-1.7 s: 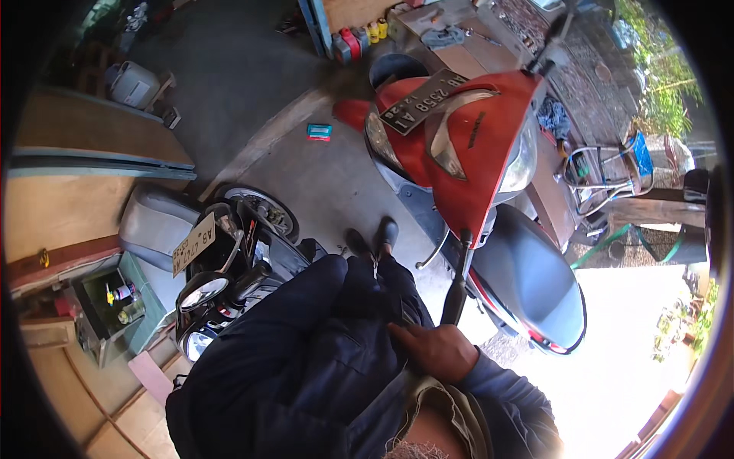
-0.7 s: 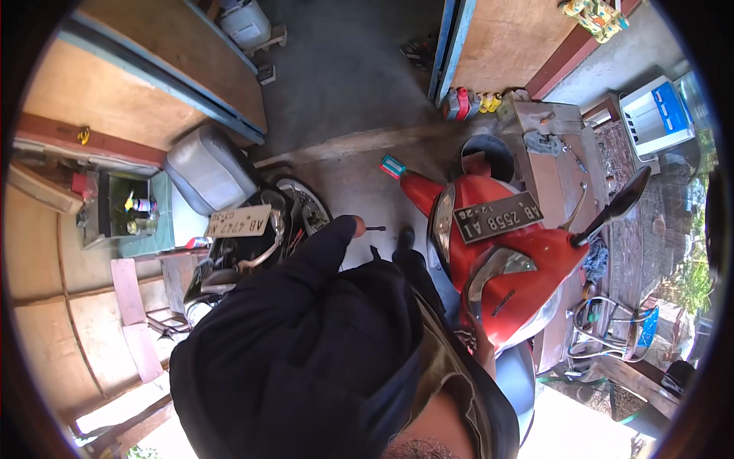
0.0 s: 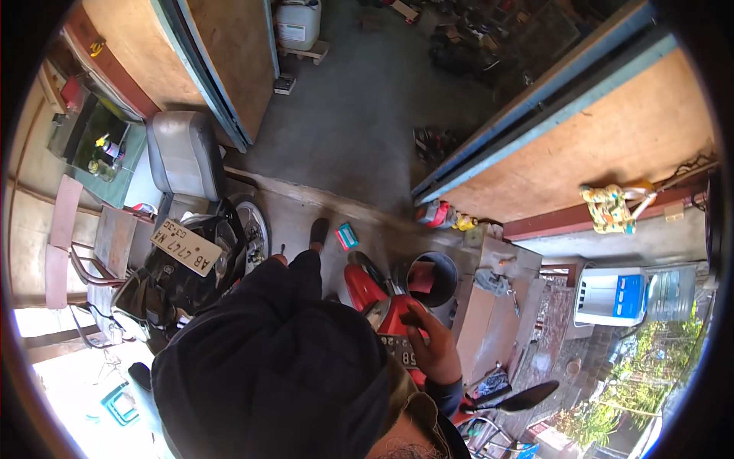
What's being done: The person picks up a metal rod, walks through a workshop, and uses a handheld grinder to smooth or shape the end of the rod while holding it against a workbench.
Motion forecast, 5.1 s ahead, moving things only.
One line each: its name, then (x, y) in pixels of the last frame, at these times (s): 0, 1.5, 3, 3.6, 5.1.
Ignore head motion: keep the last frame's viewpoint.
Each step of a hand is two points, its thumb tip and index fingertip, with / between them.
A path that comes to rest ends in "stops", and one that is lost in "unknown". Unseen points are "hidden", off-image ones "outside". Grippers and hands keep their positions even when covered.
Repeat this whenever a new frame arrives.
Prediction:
left hand: (290, 266)/(284, 267) (333, 70)/(327, 78) outside outside outside
right hand: (413, 325)/(415, 303) (310, 23)/(309, 33) outside outside outside

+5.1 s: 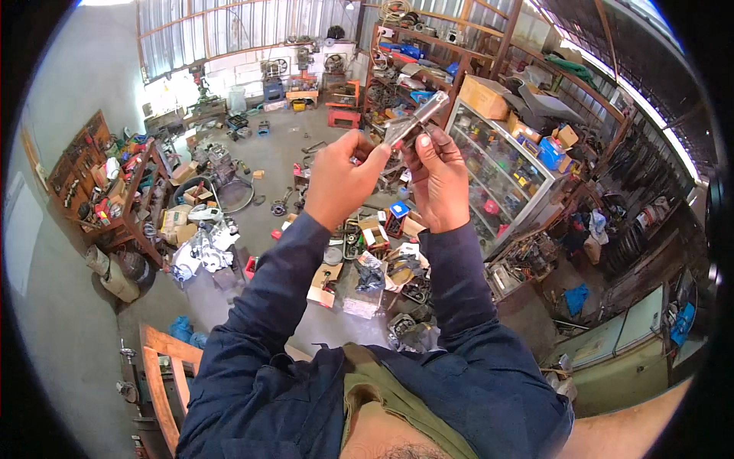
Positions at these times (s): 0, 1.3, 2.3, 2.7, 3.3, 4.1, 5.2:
metal rod with socket end: (396, 138) (418, 143) (384, 139) (354, 151) (318, 140) (274, 153) (212, 250)
small thin metal ring: (419, 125) (448, 131) (418, 128) (385, 139) (328, 129) (282, 141) (312, 175)
left hand: (382, 147)/(370, 155) (400, 160)/(386, 158) (364, 161)/(348, 160) (335, 174)/(322, 171) (307, 159)/(305, 163) (269, 165)/(268, 170) (209, 257)/(210, 262)
right hand: (422, 139)/(428, 131) (446, 147)/(457, 142) (413, 146)/(425, 140) (381, 154)/(391, 146) (334, 137)/(339, 131) (287, 144)/(288, 141) (317, 171)/(317, 172)

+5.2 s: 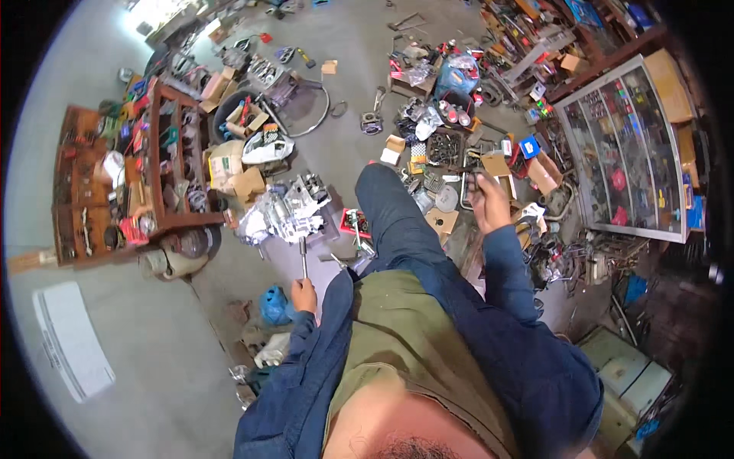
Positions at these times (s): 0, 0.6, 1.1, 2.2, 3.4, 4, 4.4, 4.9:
metal rod with socket end: (304, 266) hidden hidden (270, 58) outside (393, 3) (402, 28) (344, 44)
small thin metal ring: (470, 181) (422, 11) (385, 30) outside (219, 17) (276, 34) (289, 97) hidden
left hand: (304, 280)/(306, 285) (246, 179)/(248, 184) (211, 58)/(213, 62) (274, 59)/(274, 65) outside outside (397, 24)/(391, 23) (345, 34)/(344, 32)
right hand: (481, 179)/(476, 173) (421, 9)/(419, 7) (393, 25)/(386, 27) outside (211, 21)/(215, 23) (272, 38)/(276, 41) (285, 102)/(295, 113) (361, 194)/(358, 195)

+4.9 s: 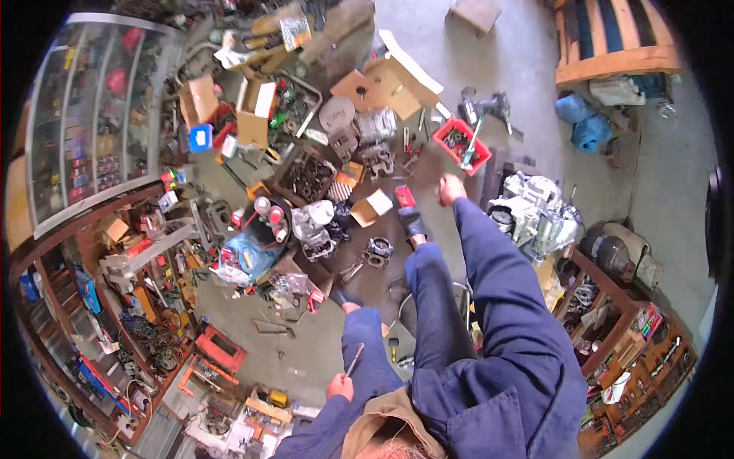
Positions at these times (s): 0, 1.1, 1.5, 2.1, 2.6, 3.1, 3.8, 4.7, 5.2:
metal rod with socket end: (352, 364) (379, 383) (378, 385) (365, 377) (345, 363) (307, 281) (345, 377) (392, 450) (424, 441)
silver engine cover: (376, 125) (379, 95) (378, 96) (380, 103) (380, 103) (380, 103) (380, 103) hidden hidden
small red parts box: (405, 197) (405, 197) (405, 197) (399, 191) (421, 191) (338, 382) outside outside outside
left hand: (345, 375)/(345, 376) (378, 391)/(372, 389) (376, 394)/(372, 393) (361, 386)/(359, 385) (342, 373)/(340, 370) (299, 297)/(310, 302) (332, 377)/(332, 378) (386, 448)/(381, 446) (424, 442)/(425, 437)
right hand: (440, 178)/(443, 179) (393, 92)/(408, 102) (400, 92)/(412, 100) (405, 200)/(416, 190) (420, 195)/(430, 186) (345, 354)/(360, 319) (308, 444)/(331, 423) outside outside

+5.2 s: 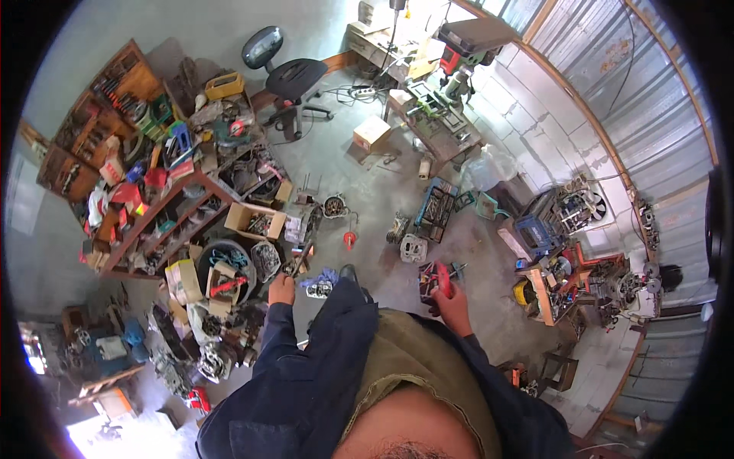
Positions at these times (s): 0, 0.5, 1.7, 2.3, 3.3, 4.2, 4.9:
metal rod with socket end: (296, 264) (292, 191) (290, 56) (334, 37) (332, 42) (327, 43) (351, 37)
small red parts box: (436, 282) (429, 159) (402, 79) (422, 95) (420, 84) stops
left hand: (286, 276)/(286, 278) (282, 201)/(281, 204) (281, 57)/(278, 60) (329, 35)/(325, 37) (325, 40)/(326, 39) (325, 42)/(325, 42) (348, 37)/(348, 37)
right hand: (432, 290)/(436, 284) (436, 177)/(436, 183) (414, 94)/(409, 98) (430, 111)/(424, 114) (391, 109)/(392, 113) (354, 83)/(357, 88) (403, 48)/(410, 49)

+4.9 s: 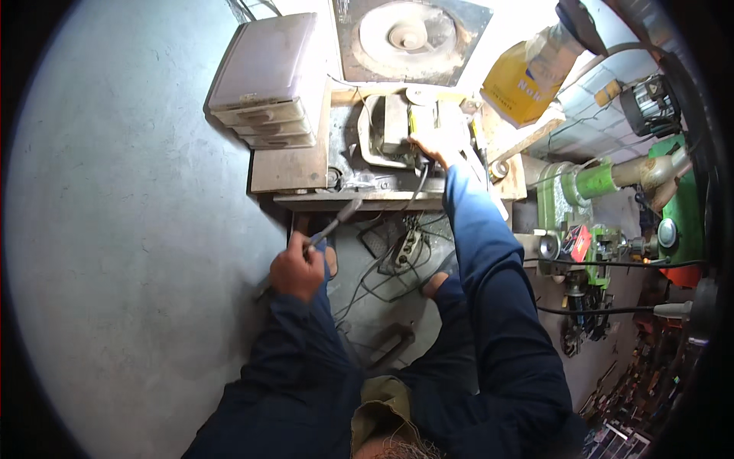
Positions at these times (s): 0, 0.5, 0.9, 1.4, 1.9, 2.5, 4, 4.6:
metal rod with socket end: (315, 239) (376, 146) (419, 166) (421, 169) (403, 162) (414, 180) (390, 149) (388, 147)
yellow angle grinder: (422, 129) (470, 203) (460, 170) (458, 171) (455, 170) (456, 167) (449, 162) (446, 161)
left hand: (312, 248)/(307, 243) (367, 150)/(364, 147) (407, 179)/(413, 180) (413, 181)/(415, 182) (406, 182)/(403, 168) (420, 208)/(411, 179) (388, 153)/(387, 145) (390, 150)/(385, 145)
right hand: (418, 125)/(424, 109) (476, 192)/(463, 184) (463, 157)/(451, 158) (457, 158)/(455, 157) (453, 156)/(450, 157) (453, 154)/(456, 150) (440, 173)/(459, 158) (438, 173)/(463, 151)

